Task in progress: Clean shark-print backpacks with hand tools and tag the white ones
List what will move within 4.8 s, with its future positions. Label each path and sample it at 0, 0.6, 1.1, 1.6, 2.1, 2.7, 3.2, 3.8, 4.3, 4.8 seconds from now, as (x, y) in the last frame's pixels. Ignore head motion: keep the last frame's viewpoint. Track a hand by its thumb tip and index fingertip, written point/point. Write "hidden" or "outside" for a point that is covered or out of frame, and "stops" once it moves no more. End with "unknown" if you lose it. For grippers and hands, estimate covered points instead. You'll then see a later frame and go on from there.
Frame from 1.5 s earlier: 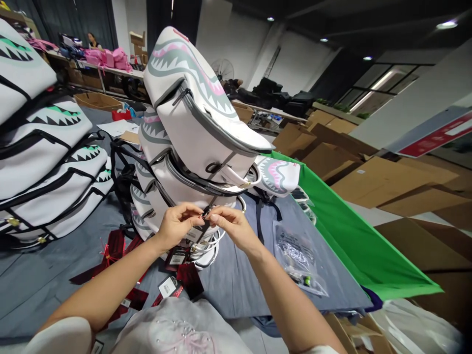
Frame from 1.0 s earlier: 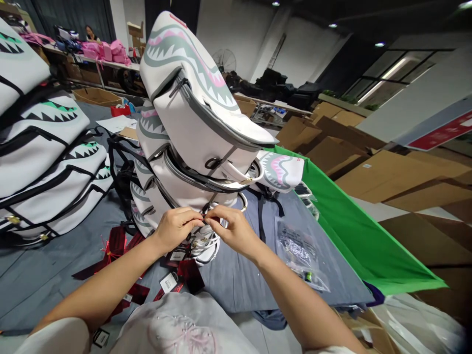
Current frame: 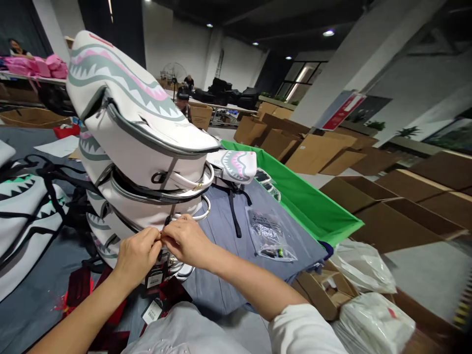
red and black hang tag: (156, 270) (159, 267) (156, 273) (153, 273) (152, 274) hidden hidden hidden (152, 246) (152, 246)
bunch of red hang tags: (83, 293) (83, 293) (83, 293) (83, 293) (83, 293) (83, 293) (83, 293) (83, 293) (83, 293) (84, 327)
left hand: (157, 237)/(157, 244) (161, 239)/(163, 242) (163, 239)/(168, 239) (166, 242)/(169, 243) (161, 238)/(163, 240) (162, 240)/(161, 244) (161, 240)/(164, 242) (163, 241)/(167, 242) (79, 263)/(73, 255) (73, 310)/(74, 307)
right hand: (164, 241)/(165, 242) (167, 238)/(168, 241) (167, 234)/(168, 237) (168, 232)/(169, 236) (166, 233)/(166, 237) (166, 232)/(165, 238) (165, 235)/(166, 235) (163, 237)/(170, 234) (172, 254)/(171, 233) (91, 305)/(79, 306)

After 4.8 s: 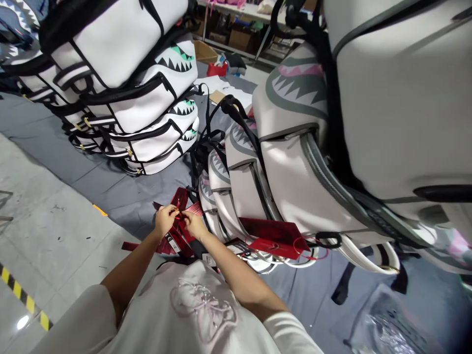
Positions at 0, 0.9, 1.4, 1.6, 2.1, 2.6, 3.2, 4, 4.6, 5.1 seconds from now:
red and black hang tag: hidden hidden hidden hidden (246, 277) (367, 276) (369, 256) (373, 227) (430, 256) (397, 253)
bunch of red hang tags: (178, 226) (178, 230) (181, 227) (175, 226) (195, 242) stops
left hand: (177, 212)/(178, 211) (183, 213)/(181, 213) (184, 215)/(182, 212) (184, 212)/(183, 211) (204, 204)/(204, 190) (314, 209)/(321, 203) (384, 189)/(419, 198) (414, 184)/(382, 170) outside (465, 235)/(458, 235)
right hand: (187, 220)/(181, 213) (192, 223)/(193, 223) (197, 220)/(195, 222) (195, 223)/(191, 226) (248, 243)/(245, 248) (417, 251)/(438, 214) outside/(454, 213) unknown

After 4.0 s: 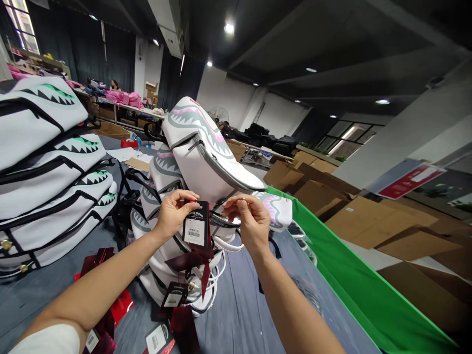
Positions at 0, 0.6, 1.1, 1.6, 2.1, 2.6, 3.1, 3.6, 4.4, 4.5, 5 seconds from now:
red and black hang tag: (196, 226) (209, 230) (206, 234) (204, 236) (202, 233) (204, 224) (206, 228) (205, 232) (200, 233) stops
left hand: (200, 203)/(194, 200) (219, 212)/(217, 212) (216, 217)/(218, 218) (211, 218)/(211, 220) (212, 216)/(210, 216) (211, 212)/(208, 209) (218, 218)/(218, 219) (212, 217)/(214, 219) (209, 216)/(208, 222) (208, 216)/(208, 221) (209, 216)/(205, 218)
right hand: (239, 199)/(232, 203) (226, 211)/(221, 213) (221, 215)/(219, 220) (218, 218)/(214, 223) (214, 219)/(212, 224) (222, 217)/(218, 221) (225, 214)/(224, 217) (223, 217)/(219, 221) (218, 216)/(215, 223) stops

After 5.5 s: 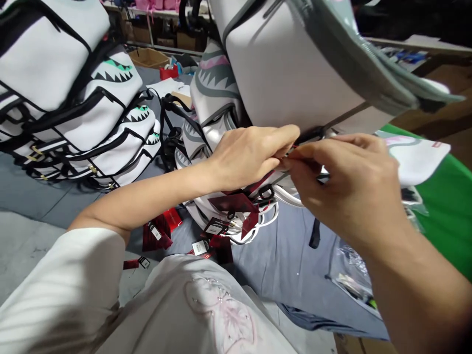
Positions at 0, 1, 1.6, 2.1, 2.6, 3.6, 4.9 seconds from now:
red and black hang tag: (258, 183) (262, 180) (264, 180) (265, 184) (264, 185) (269, 166) hidden
left hand: (273, 155)/(280, 155) (282, 162)/(283, 163) (287, 163)/(285, 162) (293, 165)/(290, 167) (296, 171)/(295, 170) (182, 166)/(172, 150) (139, 275)/(136, 274)
right hand: (297, 159)/(288, 170) (306, 161)/(313, 160) (308, 160)/(322, 164) (316, 161)/(330, 167) (316, 164)/(329, 171) (273, 253)/(276, 245) unknown

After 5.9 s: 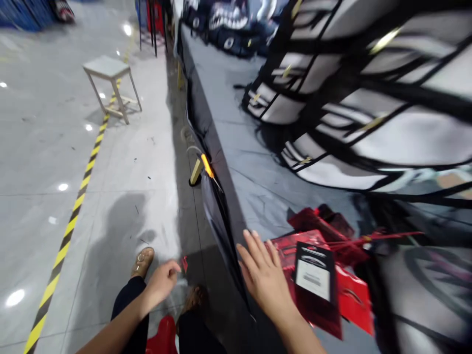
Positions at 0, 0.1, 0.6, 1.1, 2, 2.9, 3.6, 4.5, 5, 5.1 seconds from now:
red and black hang tag: (186, 256) (193, 275) outside hidden hidden hidden hidden hidden hidden hidden
right hand: (240, 267)/(230, 250) (225, 302)/(213, 278) outside unknown

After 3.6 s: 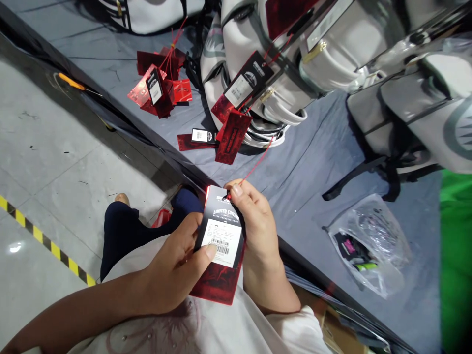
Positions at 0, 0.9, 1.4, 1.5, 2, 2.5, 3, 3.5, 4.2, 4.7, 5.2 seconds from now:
red and black hang tag: (220, 244) (219, 247) (215, 248) (216, 248) (213, 246) (211, 245) (210, 246) (208, 247) (197, 214) (226, 151) hidden
bunch of red hang tags: (160, 84) (160, 84) (160, 84) (160, 84) (160, 84) (160, 84) (160, 84) (160, 84) (160, 84) (166, 91) (166, 115)
left hand: (219, 245)/(215, 241) (216, 246)/(211, 246) (213, 247)/(206, 246) (211, 246)/(206, 244) (210, 243)/(206, 238) (210, 244)/(209, 236) (209, 243)/(210, 233) (207, 245)/(209, 233) (199, 219)/(204, 206) (170, 42)/(167, 38) (186, 59)/(189, 63)
right hand: (230, 184)/(227, 198) (230, 187)/(227, 201) (224, 188)/(223, 202) (224, 188)/(223, 201) (222, 187)/(222, 200) (221, 186)/(220, 199) (220, 186)/(219, 199) (219, 187)/(217, 200) (230, 153)/(220, 162) (229, 130)/(219, 142) (250, 128)/(238, 144)

